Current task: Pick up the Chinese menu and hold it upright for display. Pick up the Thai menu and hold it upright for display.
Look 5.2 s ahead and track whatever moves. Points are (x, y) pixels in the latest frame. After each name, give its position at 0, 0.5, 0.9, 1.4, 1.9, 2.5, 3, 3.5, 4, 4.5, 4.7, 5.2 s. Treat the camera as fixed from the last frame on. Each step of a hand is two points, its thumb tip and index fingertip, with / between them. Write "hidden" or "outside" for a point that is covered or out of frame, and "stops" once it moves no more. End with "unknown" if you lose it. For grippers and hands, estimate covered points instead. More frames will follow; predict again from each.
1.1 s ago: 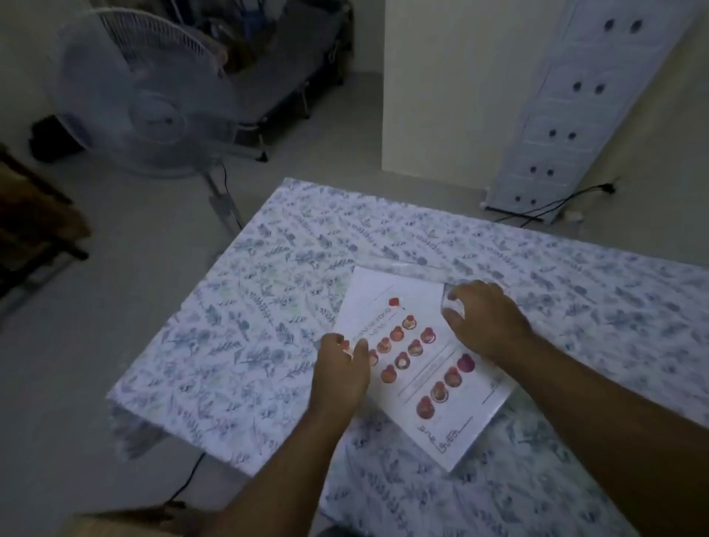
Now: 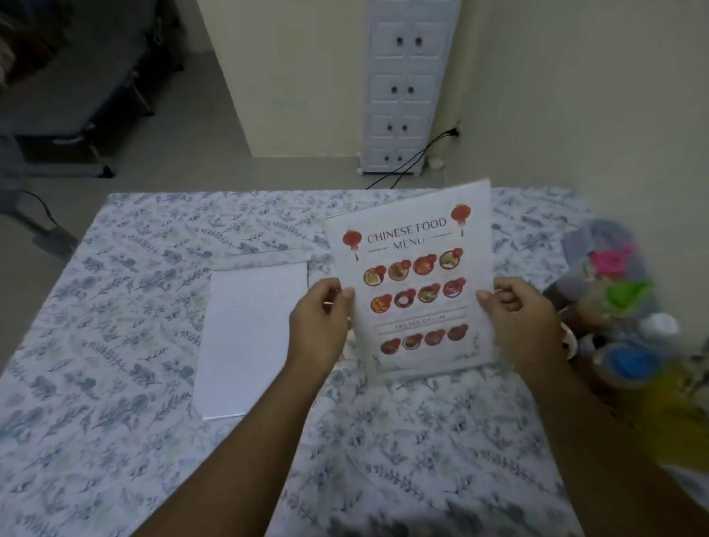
Chinese food menu in clear stand: (415, 286) (448, 297) (445, 297) (444, 298) (457, 298) stops
Thai food menu in clear stand: (249, 335) (249, 335) (249, 335) (249, 335) (249, 335) (249, 335) (215, 329) (193, 294) (199, 303) (201, 310) stops
left hand: (349, 290)/(357, 290) (385, 293)/(398, 289) (386, 294)/(396, 292) (385, 298)/(392, 301) (330, 321)/(321, 301) (213, 378)/(188, 353) (167, 344)/(170, 331) (105, 265)/(122, 266) (114, 286)/(132, 290) (122, 321)/(118, 298) (196, 356)/(179, 320) (342, 356)/(331, 308)
right hand: (487, 291)/(491, 289) (507, 312)/(510, 315) (508, 314)/(513, 319) (507, 315)/(511, 323) (409, 374)/(418, 336) (275, 372)/(313, 341) (285, 339)/(286, 328) (274, 276)/(267, 280) (274, 289)/(272, 292) (273, 313)/(274, 288) (298, 352)/(309, 311) (420, 378)/(444, 335)

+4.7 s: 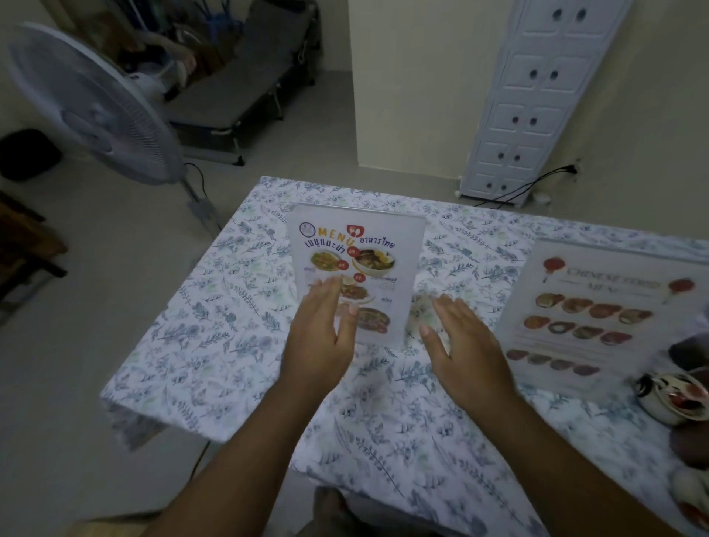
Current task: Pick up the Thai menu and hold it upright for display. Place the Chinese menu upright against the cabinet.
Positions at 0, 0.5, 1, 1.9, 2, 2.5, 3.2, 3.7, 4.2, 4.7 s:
Chinese food menu in clear stand: (587, 321) (587, 321) (576, 324) outside outside outside outside outside hidden hidden
Thai food menu in clear stand: (354, 273) (354, 273) (354, 273) (354, 273) (354, 273) (354, 273) (354, 273) (354, 277) (287, 181) (277, 154)
left hand: (351, 306)/(338, 277) (472, 339)/(462, 298) (520, 297)/(515, 304) (652, 179)/(672, 180) (649, 186)/(665, 188) (661, 181)/(642, 186) (465, 309)/(442, 267) (301, 268)/(292, 261) (240, 167)/(246, 168) (236, 143)/(241, 147)
right hand: (426, 328)/(436, 298) (538, 381)/(567, 350) (658, 335)/(648, 339) outside outside outside (515, 306)/(531, 273) (406, 286)/(409, 291) (328, 185)/(327, 194) (312, 160)/(311, 167)

